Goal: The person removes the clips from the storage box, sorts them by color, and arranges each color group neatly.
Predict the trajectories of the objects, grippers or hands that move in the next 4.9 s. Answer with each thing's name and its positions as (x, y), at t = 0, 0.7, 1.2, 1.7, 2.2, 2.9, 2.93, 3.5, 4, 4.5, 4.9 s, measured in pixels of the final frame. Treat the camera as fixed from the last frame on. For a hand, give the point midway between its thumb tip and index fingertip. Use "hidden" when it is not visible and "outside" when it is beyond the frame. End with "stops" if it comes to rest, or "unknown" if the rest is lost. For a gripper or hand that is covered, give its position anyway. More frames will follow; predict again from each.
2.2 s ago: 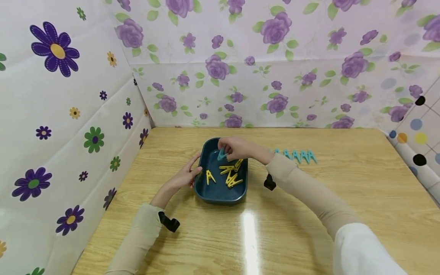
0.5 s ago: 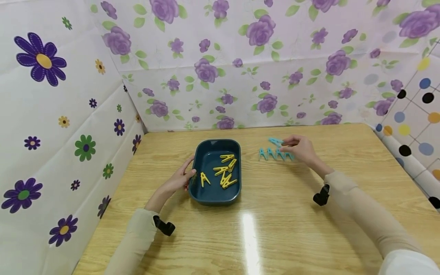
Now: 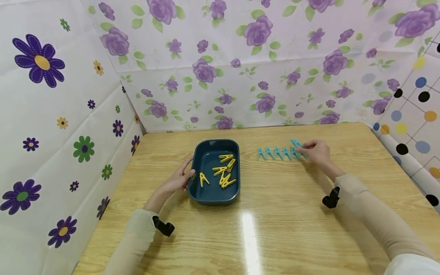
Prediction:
blue clip: (297, 144) (310, 152) stops
right hand: (295, 148) (307, 156) (311, 154) (310, 154) (312, 151) (305, 145) (304, 145) (294, 146) (285, 148) (277, 148) (265, 145)

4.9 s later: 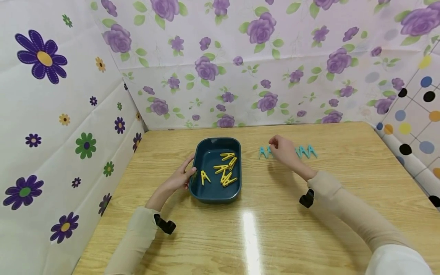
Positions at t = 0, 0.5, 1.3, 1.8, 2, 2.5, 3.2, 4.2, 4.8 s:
yellow clip: (232, 162) (232, 162) (230, 164) (228, 163) (227, 163) (224, 161) (226, 157) (245, 150) (258, 154)
right hand: (267, 144) (244, 150) (225, 165) (227, 162) (226, 157) (219, 160) (225, 156) (245, 151) (256, 157)

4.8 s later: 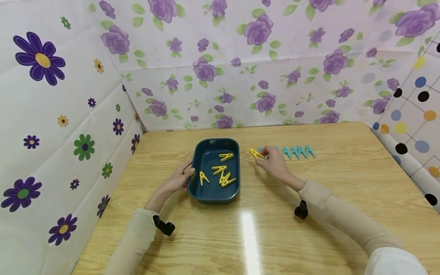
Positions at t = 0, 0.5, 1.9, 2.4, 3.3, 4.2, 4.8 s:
yellow clip: (256, 154) (261, 163) (256, 166) stops
right hand: (254, 157) (259, 166) (253, 172) (253, 167) (241, 154) (224, 172) (225, 178)

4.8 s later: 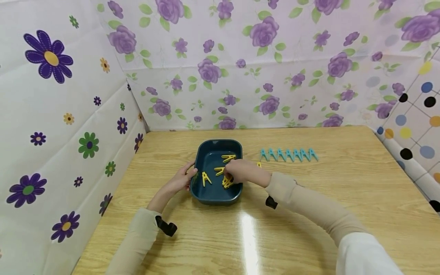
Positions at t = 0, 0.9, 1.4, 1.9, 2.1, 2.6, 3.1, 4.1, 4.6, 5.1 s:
yellow clip: (228, 184) (228, 184) (227, 182) (223, 177) (221, 173) (222, 167) (225, 164) (232, 162) (237, 161) (243, 160)
right hand: (228, 179) (229, 181) (228, 179) (223, 176) (221, 173) (222, 168) (225, 164) (231, 163) (236, 162) (241, 162)

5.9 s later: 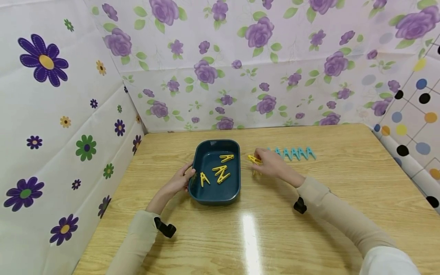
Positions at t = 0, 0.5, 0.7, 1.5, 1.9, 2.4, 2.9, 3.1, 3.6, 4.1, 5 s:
yellow clip: (254, 160) (260, 157) (262, 159) (264, 166) stops
right hand: (250, 162) (258, 161) (260, 162) (263, 168) (262, 167) (263, 164) (258, 155) (256, 154) (249, 155) (241, 157) (229, 162)

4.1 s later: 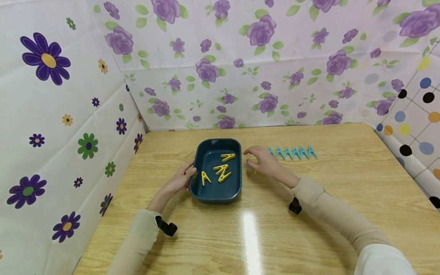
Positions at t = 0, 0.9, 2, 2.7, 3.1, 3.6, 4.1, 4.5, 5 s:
yellow clip: (224, 176) (224, 176) (223, 176) (223, 177) (222, 176) (219, 170) (218, 168) (220, 164) (225, 161)
right hand: (242, 156) (230, 161) (220, 174) (223, 174) (221, 174) (218, 170) (217, 168) (219, 164) (224, 161)

